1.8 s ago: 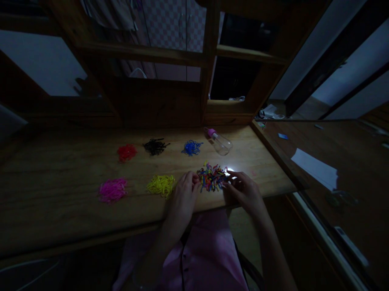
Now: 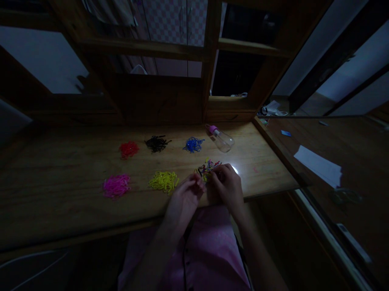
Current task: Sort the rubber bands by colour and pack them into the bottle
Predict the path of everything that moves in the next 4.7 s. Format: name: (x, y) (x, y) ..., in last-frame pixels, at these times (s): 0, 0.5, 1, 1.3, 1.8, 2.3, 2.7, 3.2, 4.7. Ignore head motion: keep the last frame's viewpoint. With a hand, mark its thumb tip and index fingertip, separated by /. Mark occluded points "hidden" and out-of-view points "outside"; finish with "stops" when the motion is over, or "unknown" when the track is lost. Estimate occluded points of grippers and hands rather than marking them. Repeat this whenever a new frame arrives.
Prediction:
small bunch of red rubber bands: (198, 185) (199, 187) (199, 188) (202, 187) (204, 189) (201, 187) (118, 149) hidden hidden
left hand: (197, 181)/(198, 178) (196, 178)/(196, 182) (197, 178)/(200, 177) (203, 178)/(209, 172) (201, 180)/(205, 177) (201, 180)/(207, 174) (109, 143)/(114, 137) (154, 138)/(155, 135) (202, 170)/(203, 168)
right hand: (215, 173)/(213, 173) (225, 175)/(222, 173) (221, 175)/(215, 174) (218, 181)/(215, 176) (218, 162)/(215, 161) (210, 190)/(204, 183) (237, 179)/(231, 180) (244, 171)/(237, 178) (243, 173)/(237, 181)

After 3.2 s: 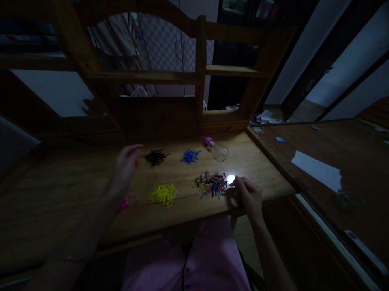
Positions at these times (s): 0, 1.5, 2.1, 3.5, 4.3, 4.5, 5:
left hand: (152, 153)/(153, 150) (198, 181)/(200, 179) (201, 184)/(200, 186) (161, 139)/(167, 144) (222, 177)/(221, 177) (221, 176)/(221, 175) (219, 176)/(216, 175)

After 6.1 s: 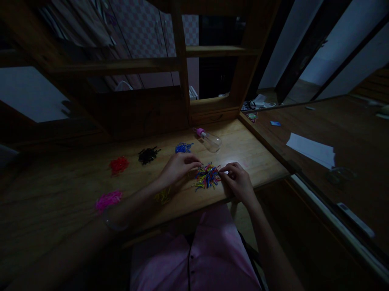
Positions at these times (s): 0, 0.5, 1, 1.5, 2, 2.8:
small bunch of black rubber bands: hidden (223, 169) (222, 168) (222, 168) (205, 174) (185, 174)
left hand: (202, 164)/(202, 165) (203, 164)/(205, 165) (184, 206)/(196, 197) (174, 200)/(174, 194) (203, 172)/(210, 164) (179, 168)/(192, 159)
right hand: (222, 173)/(220, 172) (227, 169)/(225, 169) (224, 175)/(221, 172) (227, 168)/(225, 169) (210, 175)/(205, 172) (217, 162)/(219, 154)

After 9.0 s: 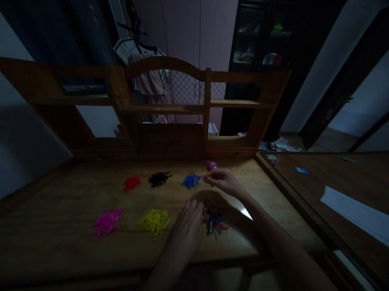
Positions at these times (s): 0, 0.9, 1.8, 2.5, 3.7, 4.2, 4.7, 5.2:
few yellow rubber bands: hidden (196, 202) (189, 180) stops
left hand: (201, 217)/(205, 219) (193, 200)/(198, 192) (182, 163)/(192, 166) (202, 243)/(201, 243) (199, 217)/(204, 214) (205, 207)/(206, 209) (202, 199)/(203, 198) (193, 193)/(200, 184)
right hand: (205, 181)/(204, 180) (206, 178)/(204, 179) (215, 166)/(207, 172) (212, 169)/(207, 174) (204, 203)/(202, 201) (204, 190)/(205, 190) (208, 176)/(207, 175) (201, 193)/(198, 191)

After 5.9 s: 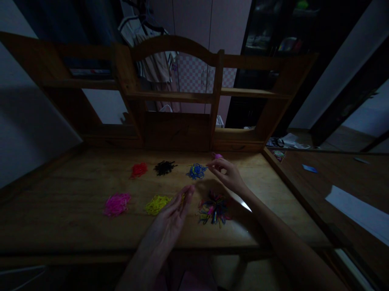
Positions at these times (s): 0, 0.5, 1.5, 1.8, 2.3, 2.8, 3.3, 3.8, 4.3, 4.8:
small bunch of yellow rubber bands: (184, 200) (142, 221) (138, 223) (132, 221) hidden hidden hidden hidden hidden hidden
left hand: (178, 202)/(183, 186) (131, 239)/(149, 212) (145, 241)/(151, 217) (138, 230)/(148, 210) (134, 204)/(147, 187) (129, 202)/(147, 188) (127, 203)/(147, 190) (129, 202)/(149, 191) (124, 202)/(147, 191) (117, 208)/(137, 195)
right hand: (211, 168)/(209, 167) (198, 167)/(190, 167) (198, 166)/(196, 166) (187, 171)/(186, 170) (170, 186)/(164, 188) (194, 172)/(186, 173) (193, 164)/(189, 164) (190, 172)/(190, 172) (191, 163)/(188, 162) (172, 172)/(169, 170)

